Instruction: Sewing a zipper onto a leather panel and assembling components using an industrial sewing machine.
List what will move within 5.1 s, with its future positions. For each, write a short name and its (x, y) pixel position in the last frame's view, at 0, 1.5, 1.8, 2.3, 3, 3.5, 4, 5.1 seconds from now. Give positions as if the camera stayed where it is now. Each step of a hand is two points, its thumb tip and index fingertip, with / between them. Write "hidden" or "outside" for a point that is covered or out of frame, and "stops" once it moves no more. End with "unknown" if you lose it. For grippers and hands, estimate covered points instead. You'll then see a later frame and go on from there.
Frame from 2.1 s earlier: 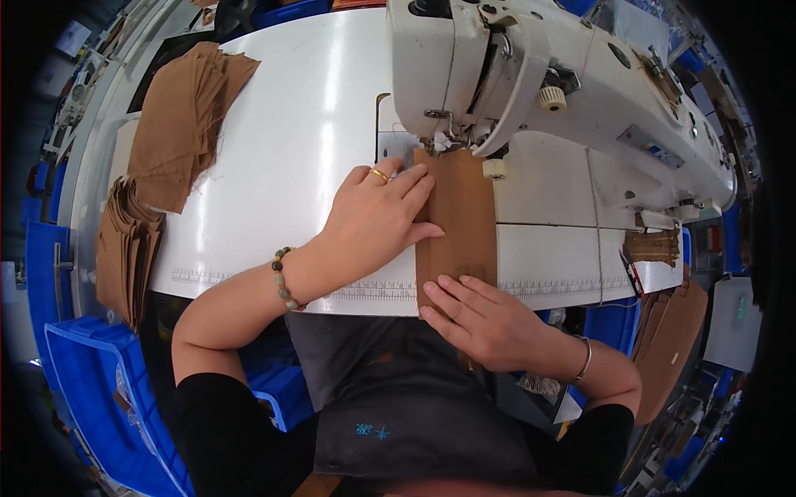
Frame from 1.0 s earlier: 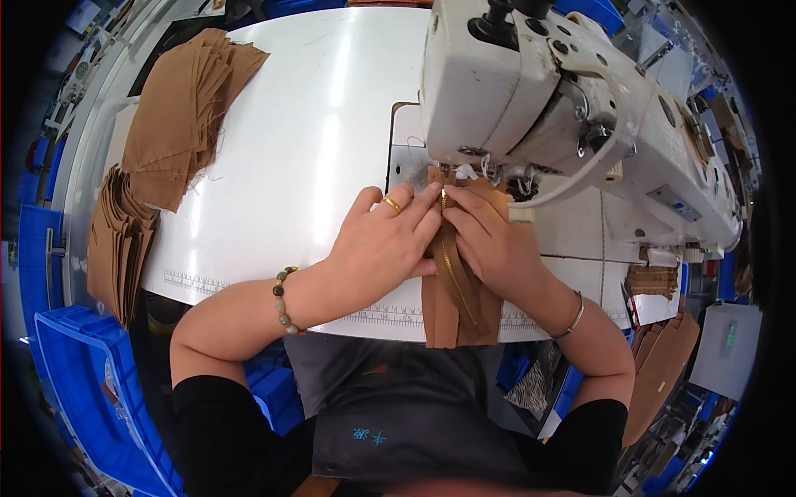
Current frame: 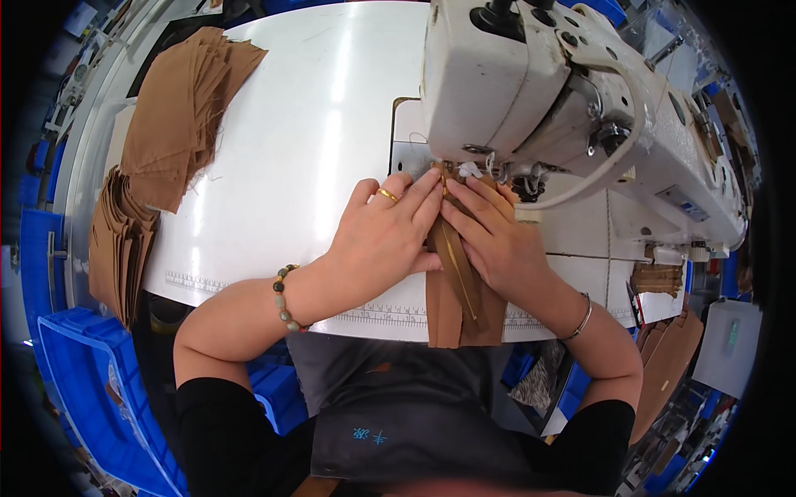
brown fabric lining piece: (473, 273) (478, 263) (485, 240) (482, 247) (482, 248) (477, 294) (473, 282) (475, 305)
left hand: (423, 261)/(441, 185) (438, 276)/(461, 223) (425, 285)/(449, 247) (416, 323)/(439, 294) (419, 332)/(439, 301) (413, 339)/(437, 311) (169, 241)/(149, 222) (330, 388)/(328, 348)
right hand: (465, 241)/(448, 207) (480, 259)/(471, 215) (455, 330)/(461, 297) (442, 346)/(445, 336) (443, 345)/(463, 334) (438, 277)/(445, 208) (446, 291)/(450, 204) (435, 280)/(447, 206)

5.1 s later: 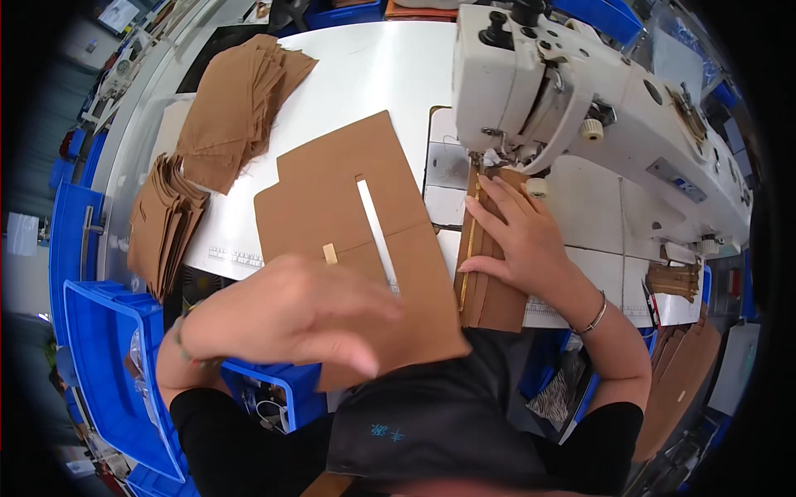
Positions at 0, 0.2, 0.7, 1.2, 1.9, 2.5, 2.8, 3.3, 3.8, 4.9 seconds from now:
brown fabric lining piece: (498, 292) (500, 294) (510, 184) hidden hidden (516, 316) (522, 311) stops
brown zipper with gold teeth: (470, 242) (472, 239) (477, 198) hidden hidden hidden (468, 243) stops
brown leather panel with slot: (361, 255) (368, 247) (424, 282) (450, 265) (453, 259) (438, 250) (433, 245) (433, 236) stops
left hand: (363, 335)/(364, 303) (373, 146)/(360, 136) (458, 239)/(445, 219) (467, 293)/(498, 226) (479, 253)/(489, 194) (458, 213)/(468, 177) (455, 174)/(455, 141) (456, 214)/(454, 167) (454, 225)/(463, 178) (457, 226)/(472, 183)
right hand: (462, 268)/(475, 201) (462, 265)/(472, 203) (468, 260)/(473, 205) (478, 256)/(470, 211) (483, 248)/(476, 214) (472, 262)/(478, 218) (479, 259)/(472, 213) (475, 263)/(471, 209) stops

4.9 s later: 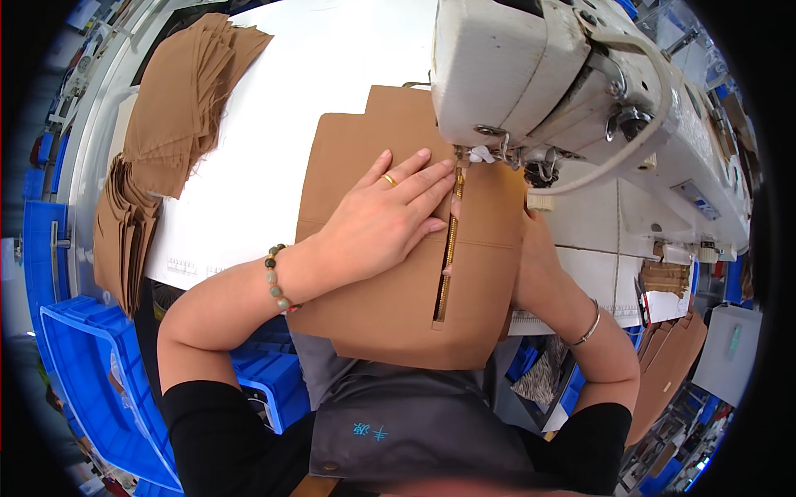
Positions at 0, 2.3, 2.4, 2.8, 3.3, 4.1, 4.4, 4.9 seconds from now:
brown fabric lining piece: (509, 321) (523, 269) stops
left hand: (434, 223)/(452, 173) (453, 230)/(450, 176) (453, 228)/(449, 174) (449, 226)/(447, 175) (449, 227)/(449, 176) (452, 239)/(452, 179) stops

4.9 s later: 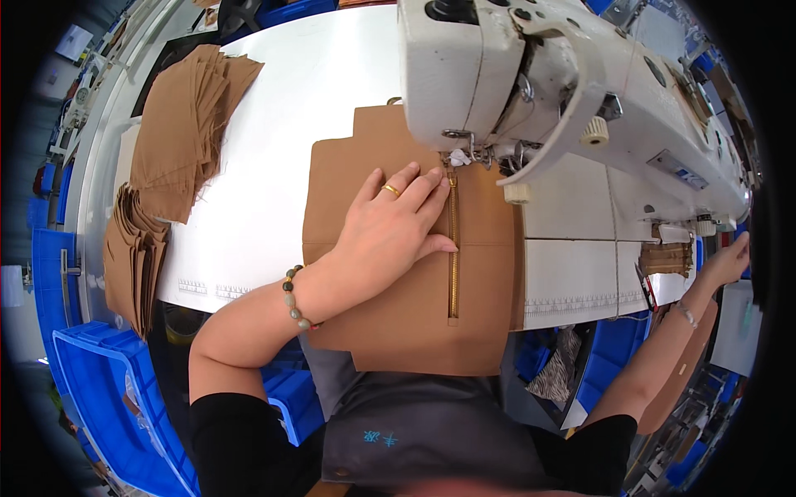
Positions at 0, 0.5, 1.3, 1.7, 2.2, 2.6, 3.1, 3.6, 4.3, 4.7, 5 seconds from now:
brown fabric lining piece: (519, 261) (519, 261) (519, 261) (519, 261) (518, 291) (518, 295) (516, 287) (515, 282) (516, 285) (515, 247) (513, 240)
brown zipper with gold teeth: (454, 242) (454, 242) (454, 242) (453, 245) (452, 242) (453, 241) (451, 233) (451, 227) (450, 221) stops
brown leather panel with slot: (410, 242) (410, 239) (411, 244) (410, 245) (409, 245) (408, 242) (408, 235) (408, 230) (406, 228) (410, 235) (410, 223)
left hand: (445, 246)/(443, 184) (442, 244)/(442, 175) (443, 249)/(448, 196) (439, 252)/(454, 211) (440, 252)/(442, 188) (438, 254)/(441, 187) (442, 242)/(443, 179) (441, 235)/(440, 178) (436, 277)/(432, 199) (412, 333)/(431, 282) (402, 293)/(417, 274)
right hand: (740, 232)/(744, 230) (536, 197)/(546, 177) (487, 193)/(481, 189) (473, 199)/(448, 186) (465, 229)/(457, 194) (463, 230)/(456, 189) (460, 224)/(455, 181) (459, 219)/(456, 176) (476, 206)/(472, 186) (508, 300)/(519, 296) (460, 320)/(462, 302)

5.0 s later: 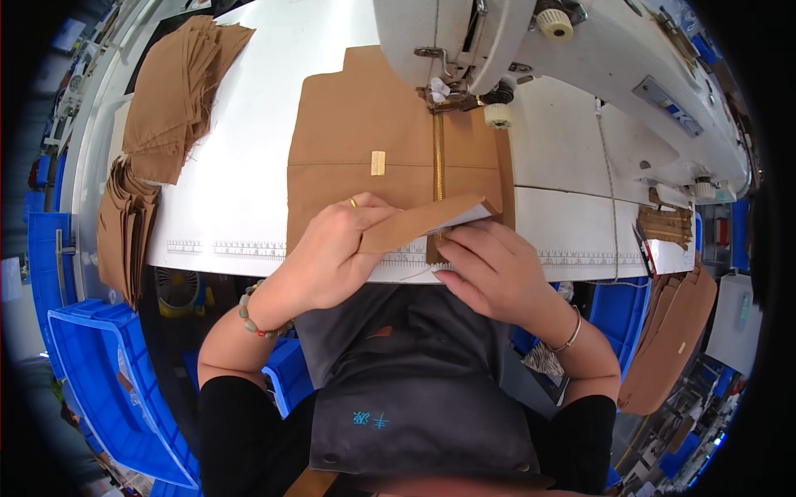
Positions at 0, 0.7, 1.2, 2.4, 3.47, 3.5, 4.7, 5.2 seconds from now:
brown fabric lining piece: (504, 186) (504, 188) (507, 199) (508, 200) (505, 164) (504, 159) hidden hidden
brown zipper with gold teeth: (439, 164) (441, 167) (440, 168) (440, 168) (440, 169) (441, 170) (439, 144) (440, 139)
brown leather panel with slot: (396, 168) (396, 168) (395, 184) (396, 185) (394, 180) (395, 181) (397, 133) (395, 129)
left hand: (387, 239)/(404, 221) (383, 233)/(391, 228) (405, 297)/(432, 252) (432, 334)/(432, 255) (425, 264)/(432, 179) (425, 265)/(433, 179) (427, 220)/(423, 154) (432, 231)/(434, 170)
right hand: (450, 273)/(452, 252) (458, 270)/(450, 248) (442, 300)/(432, 272) (477, 300)/(473, 275) (452, 280)/(436, 240) (453, 272)/(442, 224) (452, 213)/(447, 166) (456, 219)/(448, 176)

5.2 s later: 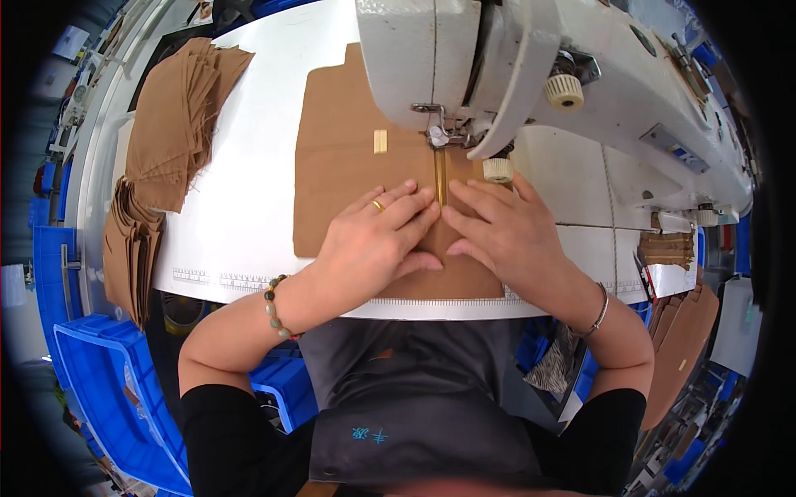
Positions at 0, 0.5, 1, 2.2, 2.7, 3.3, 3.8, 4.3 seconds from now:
brown leather panel with slot: (396, 164) (388, 130) (383, 127) (377, 120) stops
left hand: (432, 266)/(434, 206) (433, 215)/(428, 162) (437, 223)/(430, 169) (435, 215)/(432, 160) (437, 215)/(429, 158) stops
right hand: (456, 254)/(449, 211) (451, 208)/(446, 165) (454, 198)/(448, 159) (447, 204)/(444, 156) (448, 200)/(447, 158) (750, 197)/(742, 187) unknown

